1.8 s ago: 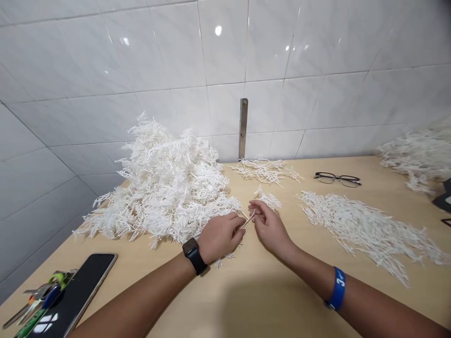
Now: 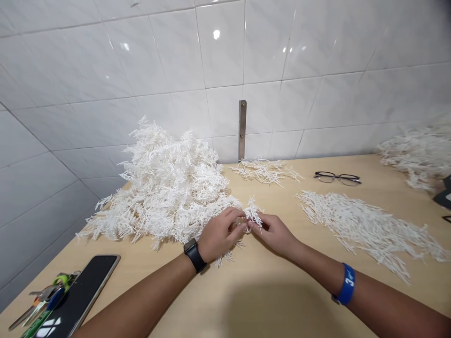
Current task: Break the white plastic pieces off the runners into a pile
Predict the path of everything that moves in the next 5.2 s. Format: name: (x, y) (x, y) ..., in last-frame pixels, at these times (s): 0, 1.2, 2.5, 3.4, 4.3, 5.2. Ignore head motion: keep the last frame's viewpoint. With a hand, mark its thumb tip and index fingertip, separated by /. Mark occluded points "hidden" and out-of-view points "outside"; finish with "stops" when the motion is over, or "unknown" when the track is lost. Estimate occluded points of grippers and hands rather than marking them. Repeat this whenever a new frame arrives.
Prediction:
white plastic runner with pieces: (249, 218) (247, 215) (245, 220) (245, 217) (249, 225) (249, 235)
left hand: (245, 224)/(247, 218) (240, 219)/(240, 224) (247, 228)/(245, 226) (242, 234)/(243, 236) (253, 244)/(245, 242) (247, 247)/(240, 250)
right hand: (248, 223)/(252, 231) (253, 218)/(256, 220) (248, 224)/(244, 225) (247, 235)/(247, 239) (251, 242)/(250, 248) (260, 248)/(268, 249)

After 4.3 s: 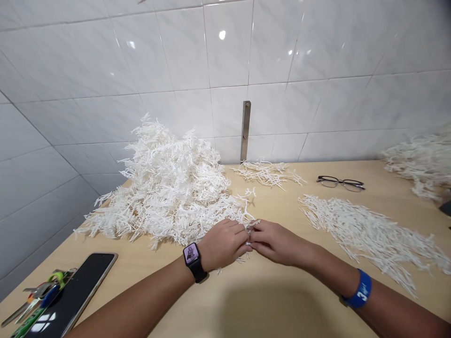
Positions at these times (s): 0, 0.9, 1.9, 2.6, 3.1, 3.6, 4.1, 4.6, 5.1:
white plastic runner with pieces: (249, 228) (250, 238) (250, 225) (244, 210) (244, 206) (245, 208) (247, 217) (250, 224) (250, 220)
left hand: (253, 248)/(245, 245) (247, 250)/(240, 253) (247, 233)/(251, 220) (239, 223)/(242, 205) (239, 224)/(244, 206) (240, 223)/(243, 212) (240, 224)/(244, 213) (245, 229)/(247, 218) (243, 225)/(241, 233)
right hand: (252, 245)/(250, 252) (260, 252)/(269, 254) (254, 236)/(262, 244) (254, 227)/(246, 222) (259, 219)/(258, 203) (280, 204)/(277, 192) (258, 221)/(253, 208) (262, 216)/(255, 216) (256, 222)/(254, 202)

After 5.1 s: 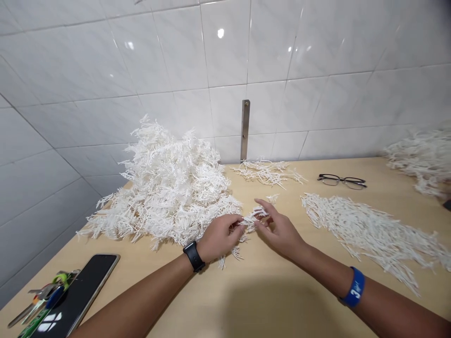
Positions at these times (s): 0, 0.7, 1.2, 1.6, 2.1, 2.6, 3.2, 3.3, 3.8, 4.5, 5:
white plastic runner with pieces: (251, 220) (252, 229) (250, 232) (250, 235) stops
left hand: (244, 225)/(241, 232) (251, 234)/(241, 242) (246, 229)/(249, 231) (249, 233)/(250, 236) (249, 233)/(246, 242) (247, 233)/(248, 237) (249, 232)/(239, 243) (249, 232)/(239, 244) (246, 228)/(246, 235) (249, 231)/(249, 231) (244, 243)/(246, 242)
right hand: (257, 221)/(254, 201) (251, 233)/(256, 238) (252, 227)/(261, 238) (253, 233)/(259, 244) (249, 239)/(258, 244) (250, 237)/(260, 245) (248, 238)/(262, 245) (248, 238)/(263, 245) (251, 235)/(263, 243) (251, 234)/(257, 244) (252, 240)/(259, 251)

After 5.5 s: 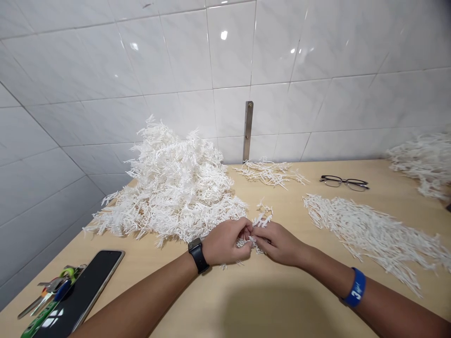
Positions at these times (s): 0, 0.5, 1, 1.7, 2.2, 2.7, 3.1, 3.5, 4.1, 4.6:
left hand: (250, 245)/(251, 236) (255, 239)/(246, 247) (251, 247)/(240, 252) (244, 237)/(248, 244) (256, 243)/(246, 249) (246, 247)/(239, 251) (244, 239)/(236, 246) (246, 232)/(251, 236) (254, 238)/(253, 237) (254, 241)/(244, 249)
right hand: (255, 239)/(257, 247) (254, 238)/(261, 248) (254, 244)/(264, 254) (254, 233)/(261, 245) (253, 235)/(260, 247) (251, 248)/(262, 257) (266, 219)/(268, 232) (259, 228)/(264, 238) (256, 229)/(260, 238) (256, 223)/(265, 234)

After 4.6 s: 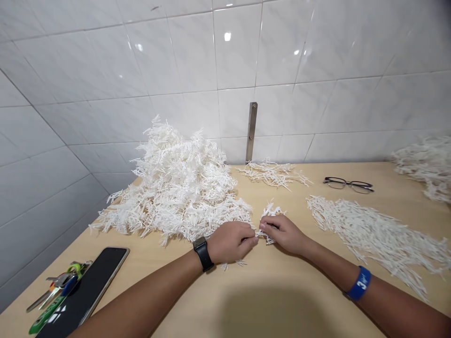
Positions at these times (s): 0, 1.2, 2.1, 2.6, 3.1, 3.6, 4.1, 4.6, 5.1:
white plastic runner with pieces: (258, 233) (258, 235) (254, 232) (242, 222) (321, 202) hidden hidden hidden hidden
left hand: (257, 241)/(248, 249) (259, 241)/(250, 246) (255, 237)/(248, 248) (249, 222)/(240, 236) (326, 205)/(321, 214) (273, 235)/(283, 236) (243, 236)/(241, 239) (241, 233)/(240, 237) (238, 233)/(239, 240)

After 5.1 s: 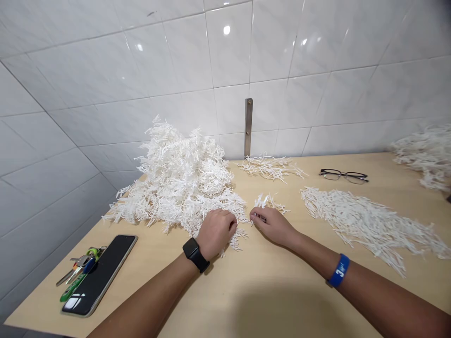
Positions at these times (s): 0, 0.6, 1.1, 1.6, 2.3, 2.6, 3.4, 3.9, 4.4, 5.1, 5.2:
white plastic runner with pieces: hidden hidden (235, 215) (231, 209) (229, 215) (229, 215) (236, 221) (236, 219) (234, 234) (233, 229) (233, 229)
left hand: (234, 222)/(235, 228) (233, 224)/(233, 230) (232, 216)/(235, 222) (223, 202)/(229, 193) (224, 209)/(228, 217) (223, 204)/(226, 212) (233, 216)/(233, 223) (231, 210)/(232, 215) (235, 238)/(231, 240) (231, 225)/(233, 230) (230, 222)/(232, 228)
right hand: (252, 216)/(251, 223) (252, 217)/(251, 223) (250, 222)/(240, 210) (251, 223)/(241, 208) (251, 222)/(240, 214) stops

